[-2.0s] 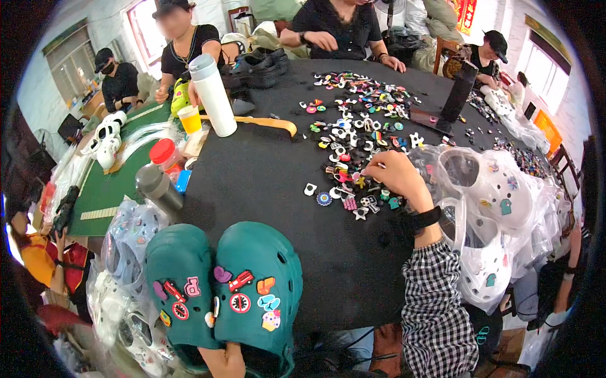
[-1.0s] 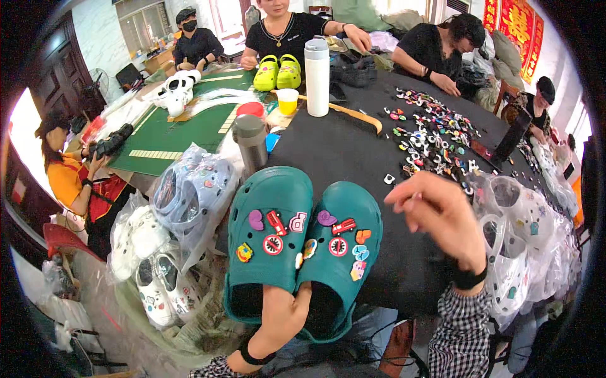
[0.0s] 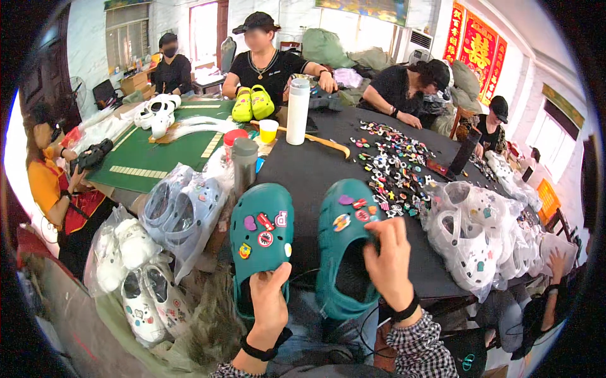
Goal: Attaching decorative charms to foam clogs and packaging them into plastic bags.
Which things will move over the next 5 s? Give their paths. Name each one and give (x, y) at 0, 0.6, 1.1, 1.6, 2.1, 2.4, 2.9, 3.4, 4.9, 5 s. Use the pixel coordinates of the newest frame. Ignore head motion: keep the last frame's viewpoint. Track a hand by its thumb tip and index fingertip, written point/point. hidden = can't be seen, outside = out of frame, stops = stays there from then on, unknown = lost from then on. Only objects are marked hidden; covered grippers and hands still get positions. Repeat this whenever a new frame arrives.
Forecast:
teal foam clog: (261, 241) (276, 248) (279, 247) (280, 248) (279, 248) (281, 251) (286, 251) (281, 246) (268, 251) (267, 249)
teal foam clog: (348, 246) (367, 249) (372, 235) stops
small decorative charm: hidden hidden (318, 265) (292, 262) hidden hidden hidden hidden hidden hidden
left hand: (287, 266)/(274, 249) (302, 276)/(293, 257) (303, 282)/(298, 265) (303, 289)/(295, 267) (304, 289)/(296, 266) (308, 291)/(301, 268) (314, 292)/(306, 268) (310, 295)/(300, 269) (272, 292)/(282, 279) (270, 289)/(276, 276)
right hand: (372, 245)/(370, 227) (390, 240)/(384, 214) (324, 266)/(322, 258) (302, 264)/(304, 255) (318, 262)/(307, 253) (316, 266)/(303, 259) (317, 269)/(307, 261) (314, 268)/(300, 257) (294, 257)/(261, 215) (293, 256)/(262, 212)

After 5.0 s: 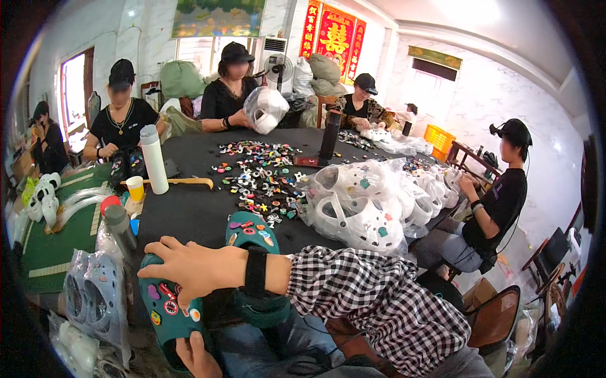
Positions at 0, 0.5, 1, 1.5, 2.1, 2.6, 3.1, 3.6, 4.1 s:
teal foam clog: (170, 307) (165, 291) (160, 304) (175, 297) (197, 283) (200, 282) (184, 283) (177, 282) (196, 280)
teal foam clog: (254, 255) (254, 255) (254, 255) (254, 255) (256, 264) (257, 263) (234, 280) (216, 251) (258, 287)
left hand: (198, 341)/(195, 327) (180, 320)/(165, 304) (189, 352)/(146, 329) (207, 346)/(150, 328) (240, 333)/(196, 323) (242, 333)/(204, 323) (265, 331)/(214, 319) (208, 327)/(186, 307) (228, 333)/(217, 317)
right hand: (191, 305)/(145, 275) (181, 307)/(166, 291) (170, 294)/(161, 275) (258, 323)/(243, 292) (264, 310)/(244, 277) (246, 305)/(235, 276) (204, 293)/(203, 289) (187, 222)/(186, 215) (216, 311)/(190, 281)

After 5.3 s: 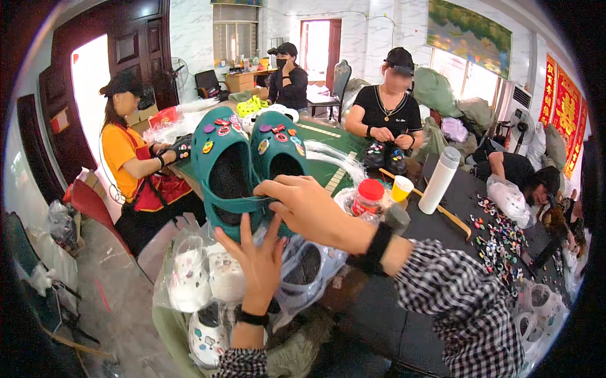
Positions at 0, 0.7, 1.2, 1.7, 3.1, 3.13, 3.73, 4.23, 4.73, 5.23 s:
teal foam clog: (224, 168) (254, 165) stops
teal foam clog: (279, 163) (288, 173) stops
bagged pair of blue clogs: (308, 269) (308, 269) (305, 256) (301, 251) hidden hidden (306, 257) stops
white clog with rainbow charm: (541, 307) (541, 307) (541, 307) (541, 307) (539, 315) (541, 315) (504, 288) (490, 294) stops
white clog with orange star charm: (524, 346) (524, 346) (524, 346) (524, 346) hidden hidden (514, 341) (497, 337) stops
clear plastic bag: (530, 328) (530, 328) (530, 328) (530, 328) (529, 330) (531, 331) (504, 318) (488, 318) stops
left hand: (281, 240)/(279, 221) (276, 219)/(275, 214) (282, 259)/(261, 233) (277, 255)/(259, 233) (362, 331)/(360, 311) (363, 333)/(361, 313) (431, 368)/(430, 326) (432, 365)/(451, 340) (433, 357)/(437, 343) (440, 359)/(450, 347)
right hand: (274, 209)/(261, 193) (305, 249)/(298, 230) (307, 307)/(298, 289) (402, 352)/(411, 335) unknown

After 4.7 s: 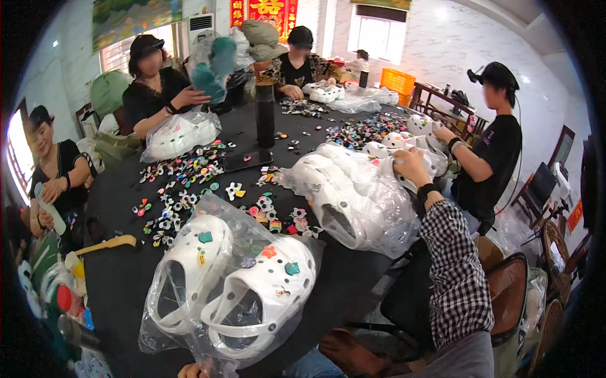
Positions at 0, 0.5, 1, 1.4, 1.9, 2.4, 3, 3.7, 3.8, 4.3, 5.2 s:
white clog with rainbow charm: (189, 272) (189, 272) (189, 272) (189, 272) (189, 272) (189, 272) (189, 272) (189, 272) (189, 272) (189, 272) (202, 283)
white clog with orange star charm: (260, 298) (260, 298) (260, 298) (260, 298) (260, 298) (260, 298) (260, 298) (260, 298) (260, 298) (260, 298) (273, 292)
clear plastic bag: (227, 283) (227, 283) (227, 283) (227, 283) (227, 283) (227, 283) (227, 283) (227, 283) (227, 283) (227, 283) (240, 295)
pair of white clogs with green charms: (402, 159) (405, 148) (205, 125) (32, 266) (34, 276) (54, 288) stops
left hand: outside/(207, 368) (235, 371)/(222, 359) outside outside/(142, 376) outside outside outside outside/(152, 353) (204, 376)/(155, 349) outside/(225, 360) (195, 359)/(176, 337)
right hand: (396, 163)/(396, 155) (420, 140)/(420, 135) (257, 30)/(238, 41) (25, 230)/(20, 221) (30, 262)/(27, 264) (51, 262)/(46, 262) (40, 203)/(44, 192) (429, 17)/(386, 10) (442, 31)/(403, 21) (447, 126)/(431, 121) (278, 355)/(259, 318)

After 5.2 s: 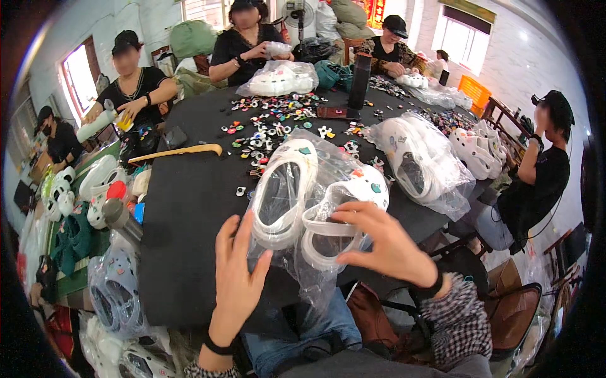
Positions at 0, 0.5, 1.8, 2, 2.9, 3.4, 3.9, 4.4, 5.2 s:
white clog with rainbow charm: (284, 192) (277, 214) (197, 272) (198, 272) (202, 264) (204, 263) (209, 257) (254, 280) (302, 310)
white clog with orange star charm: (346, 213) (341, 212) (247, 230) (252, 228) (252, 223) (247, 225) (250, 222) (266, 221) (285, 242)
clear plastic bag: (312, 213) (305, 228) (233, 268) (236, 267) (233, 259) (225, 270) (225, 277) (246, 291) (276, 289)
left hand: (260, 250)/(255, 221) (254, 297)/(264, 279) (221, 342)/(223, 338) (221, 341)/(223, 336) (230, 336)/(233, 332) (209, 354)/(213, 342) (218, 353)/(223, 339) (352, 364)/(365, 354) (208, 328)/(184, 303)
right hand: (343, 259)/(343, 215) (336, 272)/(336, 255) (302, 319)/(289, 313) (292, 321)/(280, 313) (279, 329)/(268, 318) (328, 274)/(323, 259) (287, 354)/(273, 345) (306, 309)/(288, 281) (352, 299)/(348, 294)

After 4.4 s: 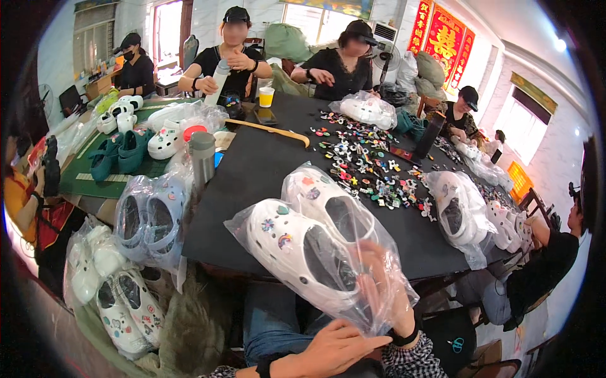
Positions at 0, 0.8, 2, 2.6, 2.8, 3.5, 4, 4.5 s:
white clog with rainbow charm: (301, 257) (324, 305) (332, 262) (329, 268) (334, 266) (332, 277) (329, 253) (278, 251)
white clog with orange star charm: (336, 210) (337, 239) (355, 197) (343, 203) (347, 201) (343, 209) (338, 196) (326, 217)
clear plastic bag: (322, 246) (336, 260) (253, 259) (179, 249) (127, 222) (99, 168) (109, 175) (109, 175)
left hand: (370, 351)/(389, 339) (262, 272)/(253, 240) (171, 262)/(173, 242) (115, 266)/(115, 244) (115, 272)/(106, 253) (130, 178)/(124, 164) (182, 227)/(189, 219) (314, 315)/(276, 263)
right hand: (353, 285)/(353, 252) (383, 296)/(383, 290) (379, 247)/(389, 241) (375, 250)/(381, 240) (380, 249)/(387, 240) (382, 258)/(387, 246) (376, 230)/(374, 219) (306, 287)/(315, 254)

